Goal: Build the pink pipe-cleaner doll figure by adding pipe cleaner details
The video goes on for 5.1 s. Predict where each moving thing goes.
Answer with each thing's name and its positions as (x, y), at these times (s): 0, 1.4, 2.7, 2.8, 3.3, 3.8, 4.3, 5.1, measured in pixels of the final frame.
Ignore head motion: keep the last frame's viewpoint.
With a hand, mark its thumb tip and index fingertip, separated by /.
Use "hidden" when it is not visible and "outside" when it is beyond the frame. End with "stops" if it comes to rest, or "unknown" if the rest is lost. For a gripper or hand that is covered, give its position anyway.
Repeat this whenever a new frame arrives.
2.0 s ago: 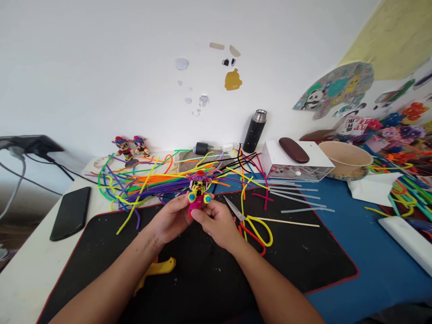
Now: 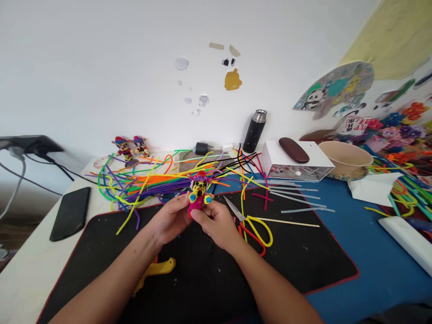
pink pipe-cleaner doll: (198, 193) (194, 197) (205, 185) (205, 185) (204, 185) (202, 187) (203, 186) (197, 184)
left hand: (193, 198)/(203, 200) (193, 194)/(204, 201) (201, 201)/(199, 198) (201, 200)/(200, 196) (202, 201)/(199, 196) (203, 205)/(202, 199) (203, 203)/(199, 196) (201, 198)/(198, 196)
right hand: (190, 210)/(192, 214) (192, 210)/(196, 216) (202, 199)/(199, 204) (203, 198)/(200, 205) (200, 198)/(196, 202) (199, 200)/(197, 205) (199, 198)/(197, 203) (198, 200)/(197, 201)

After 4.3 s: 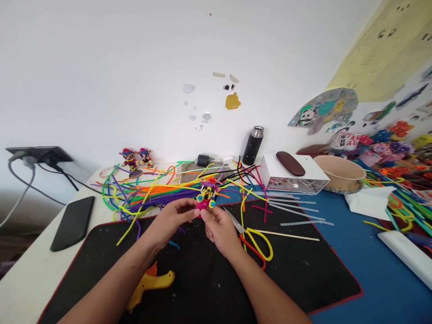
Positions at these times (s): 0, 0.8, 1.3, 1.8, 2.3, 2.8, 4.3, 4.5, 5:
pink pipe-cleaner doll: (207, 195) (202, 193) (194, 209) (187, 230) (191, 229) (199, 234) stops
short black pipe cleaner: hidden hidden hidden (206, 203) (206, 203) (206, 203) (215, 209) (205, 212) (202, 212)
left hand: (205, 213)/(201, 206) (203, 208)/(200, 206) (184, 210)/(188, 210) (179, 202)/(185, 203) (184, 201)/(188, 203) (186, 201)/(191, 202) (201, 216)/(204, 216) (206, 227)/(205, 229) (206, 227)/(203, 232)
right hand: (201, 208)/(198, 213) (200, 209)/(199, 211) (202, 221)/(206, 227) (197, 237)/(205, 245) (199, 242)/(204, 251) (221, 223)/(222, 228) (215, 204)/(219, 205) (204, 209)/(208, 210) (201, 211)/(204, 213)

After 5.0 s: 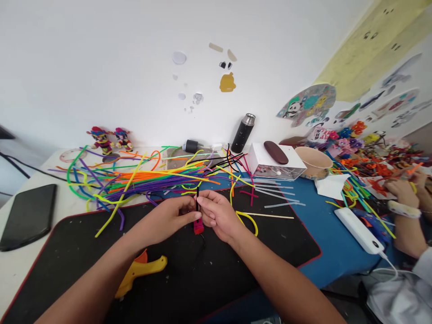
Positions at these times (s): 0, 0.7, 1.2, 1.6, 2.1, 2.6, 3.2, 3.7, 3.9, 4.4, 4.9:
short black pipe cleaner: (198, 199) (194, 195) (196, 204) (198, 203) (199, 202) (200, 201) (205, 204) (207, 206) stops
left hand: (201, 213)/(196, 218) (191, 199)/(185, 207) (194, 207)/(188, 215) (192, 204)/(187, 213) (192, 202)/(191, 206) (196, 202)/(192, 207) (201, 202)/(193, 212) (201, 205)/(197, 211) (203, 210)/(198, 214) (202, 208)/(196, 213) (202, 208)/(193, 215)
right hand: (197, 197)/(199, 199) (202, 198)/(201, 202) (200, 201)/(203, 209) (209, 201)/(206, 208) (208, 204)/(201, 212) (205, 205)/(198, 213) (213, 202)/(212, 213) (215, 204)/(214, 218) (217, 204)/(215, 219) (219, 204)/(217, 217) (218, 206)/(215, 222)

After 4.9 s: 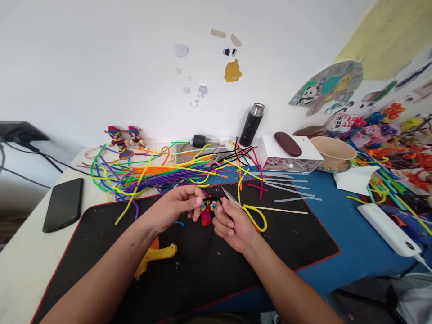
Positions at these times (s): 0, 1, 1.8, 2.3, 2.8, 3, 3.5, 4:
short black pipe cleaner: (212, 199) (207, 186) (207, 189) (211, 190) (211, 192) (209, 190) (205, 182) (206, 183)
left hand: (206, 199)/(199, 206) (195, 188)/(189, 197) (201, 192)/(195, 201) (207, 199)/(202, 202) (209, 203)/(203, 204) (206, 199)/(200, 201) (202, 187)/(196, 191) (201, 183)/(199, 186)
right hand: (222, 197)/(221, 213) (224, 193)/(220, 203) (212, 195)/(213, 197) (216, 195)/(218, 201) (217, 197)/(217, 202) (215, 197)/(216, 202) (211, 187)/(213, 195) (212, 190)/(213, 198)

